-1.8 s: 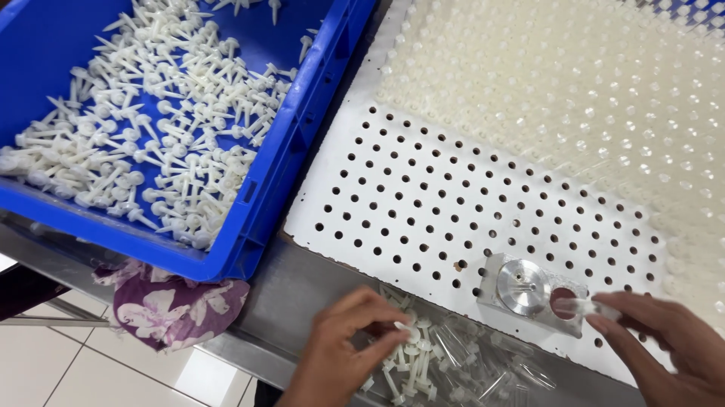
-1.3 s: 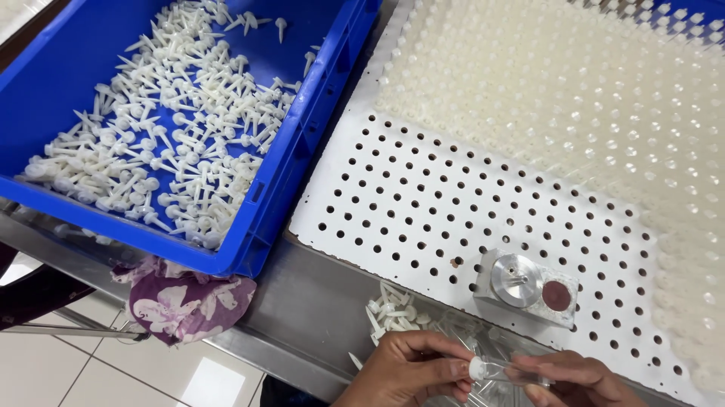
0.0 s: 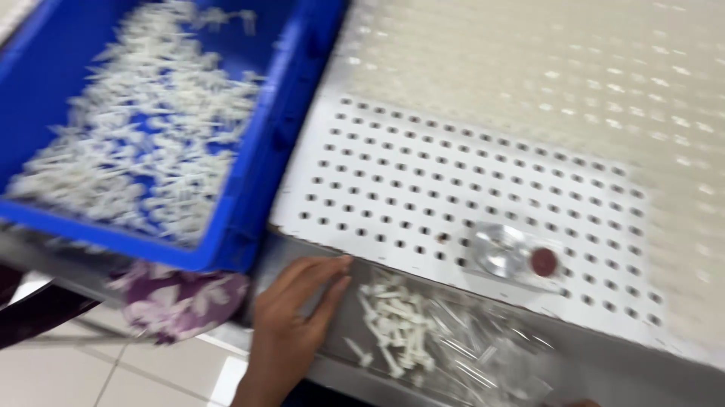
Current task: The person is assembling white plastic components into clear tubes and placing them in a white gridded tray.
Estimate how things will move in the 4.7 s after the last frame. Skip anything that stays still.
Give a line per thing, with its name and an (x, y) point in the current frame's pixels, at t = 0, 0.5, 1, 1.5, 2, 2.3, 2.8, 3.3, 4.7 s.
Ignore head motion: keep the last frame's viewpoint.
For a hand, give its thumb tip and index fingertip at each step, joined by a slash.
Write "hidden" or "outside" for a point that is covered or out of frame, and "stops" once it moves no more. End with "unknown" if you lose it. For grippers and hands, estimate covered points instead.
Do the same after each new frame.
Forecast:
clear tube with white cap: hidden hidden (575, 275) (539, 344) (507, 354) (540, 341) hidden hidden hidden
white plastic pin: hidden hidden hidden (430, 340) (468, 354) (495, 340) hidden hidden hidden
clear tube with white cap: hidden hidden hidden hidden hidden hidden hidden (544, 361) (502, 361)
white plastic pin: hidden hidden hidden hidden hidden hidden hidden (345, 300) (463, 358)
left hand: (344, 283)/(344, 258) (333, 332)/(344, 316) (332, 338)/(342, 320) (415, 339)/(423, 331) (460, 367)/(462, 355) (441, 360)/(436, 332) (367, 361)/(373, 334) (352, 330)/(348, 316) (449, 367)/(455, 358)

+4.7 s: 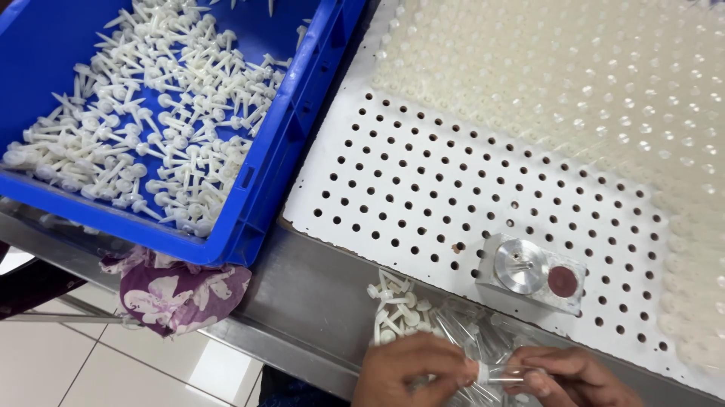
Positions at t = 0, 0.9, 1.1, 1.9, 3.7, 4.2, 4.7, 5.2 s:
clear tube with white cap: hidden hidden hidden hidden hidden hidden (593, 330) (578, 293)
left hand: (465, 380)/(471, 371) (345, 289)/(340, 256) (345, 293)/(346, 271) (359, 319)/(363, 303) (372, 363)/(371, 338) (344, 309)/(344, 297) (366, 309)/(366, 295) (360, 319)/(368, 307)
right hand: (532, 369)/(532, 369) (637, 364)/(656, 352) (544, 354)/(555, 343) (613, 306)/(622, 282) outside unknown

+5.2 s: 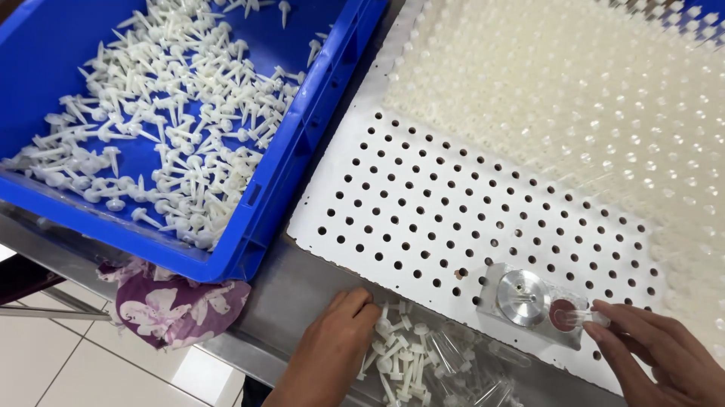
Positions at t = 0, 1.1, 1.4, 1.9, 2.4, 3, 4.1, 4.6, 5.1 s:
clear tube with white cap: (582, 318) (500, 376) (543, 349) hidden hidden hidden hidden hidden hidden
white plastic pin: hidden (477, 376) (498, 345) hidden hidden hidden hidden hidden hidden
clear tube with white cap: hidden hidden hidden hidden hidden (599, 315) (511, 377) hidden hidden
white plastic pin: hidden (419, 374) (418, 353) (416, 317) (430, 329) (436, 330) (501, 377) hidden hidden
left hand: (362, 336)/(371, 324) (465, 376)/(470, 367) (459, 363)/(468, 343) (420, 316)/(442, 301) (423, 333)/(422, 329) (432, 334)/(438, 333) (487, 385)/(494, 378) (385, 319)/(384, 298) (369, 309)/(370, 289)
right hand: (597, 333)/(604, 311) (527, 382)/(522, 371) (584, 363)/(586, 348) (689, 286)/(715, 269) (523, 397)/(549, 367) (611, 328)/(618, 305) (541, 376)/(535, 381) (691, 319)/(697, 314) (717, 320)/(710, 311)

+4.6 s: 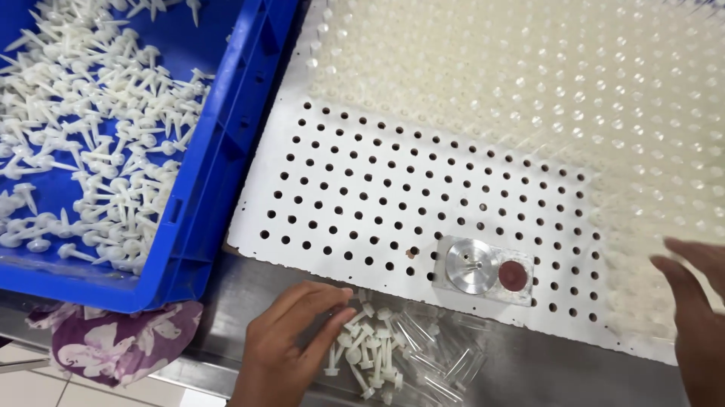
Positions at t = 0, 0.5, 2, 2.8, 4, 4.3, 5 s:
clear tube with white cap: hidden hidden (570, 300) (514, 349) hidden hidden hidden
left hand: (352, 316)/(347, 294) (335, 307)/(333, 288) (340, 330)/(332, 326) (409, 340)/(418, 334) (424, 374)/(438, 347) (315, 314)/(321, 292) (317, 352)/(323, 342)
right hand: (665, 263)/(671, 257) (696, 258)/(688, 251) (572, 319)/(581, 291) (543, 369)/(532, 338) (648, 268)/(658, 260) (511, 367)/(503, 355) (579, 329)/(577, 310)

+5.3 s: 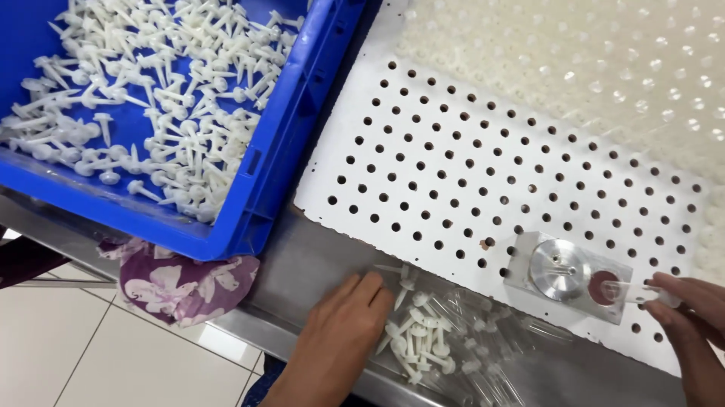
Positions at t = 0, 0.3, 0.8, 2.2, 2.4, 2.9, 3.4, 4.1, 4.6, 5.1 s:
clear tube with white cap: (639, 294) (624, 299) (557, 355) hidden hidden hidden hidden hidden hidden hidden
white plastic pin: (400, 305) (428, 320) (478, 346) hidden hidden hidden hidden hidden hidden hidden
clear tube with white cap: hidden hidden hidden hidden hidden (610, 363) (652, 302) (639, 299) (542, 363) (590, 356)
white plastic pin: hidden hidden hidden hidden hidden hidden hidden hidden (497, 367) (537, 342)
left hand: (370, 322)/(378, 312) (367, 320)/(378, 310) (459, 341)/(468, 336) (385, 291)/(384, 255) (379, 313)/(369, 307) (394, 320)/(387, 314) (358, 321)/(370, 309) (395, 323)/(398, 308) (483, 362)/(493, 358) (484, 357)/(484, 334)
right hand: (653, 308)/(664, 292) (633, 317)/(645, 299) (590, 368)/(582, 344) (644, 334)/(638, 326) (550, 358)/(549, 348) (609, 378)/(624, 348) (658, 320)/(673, 301) (647, 320)/(660, 292) (566, 369)/(566, 354) (632, 368)/(626, 358)

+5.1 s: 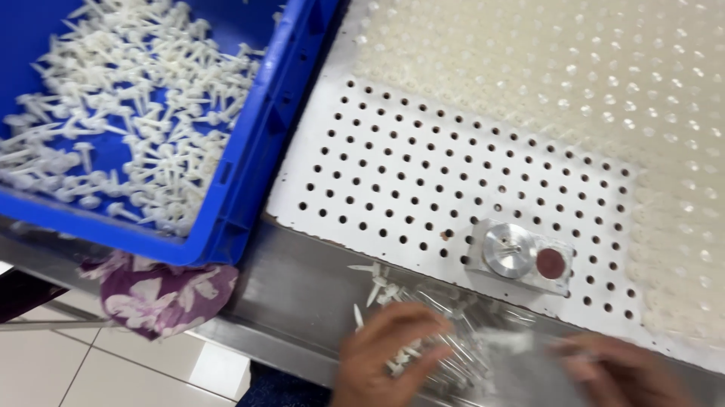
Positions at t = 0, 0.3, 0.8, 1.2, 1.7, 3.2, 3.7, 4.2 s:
clear tube with white cap: hidden hidden hidden (543, 332) (594, 284) (483, 351) (483, 346) hidden
white plastic pin: (349, 327) (349, 327) (349, 327) (346, 335) (358, 324) (441, 349) (457, 346) hidden
left hand: (444, 350)/(442, 327) (343, 282)/(334, 251) (329, 289)/(328, 269) (348, 349)/(337, 334) (351, 330)/(352, 321) (436, 355)/(438, 347) (450, 358)/(457, 348) (338, 273)/(336, 245)
right hand: (592, 355)/(586, 347) (622, 369)/(622, 353) (535, 346)/(541, 327) (550, 334)/(559, 315) (600, 300)/(614, 283) (507, 348)/(498, 342) (512, 352)/(505, 341) (671, 349)/(667, 333)

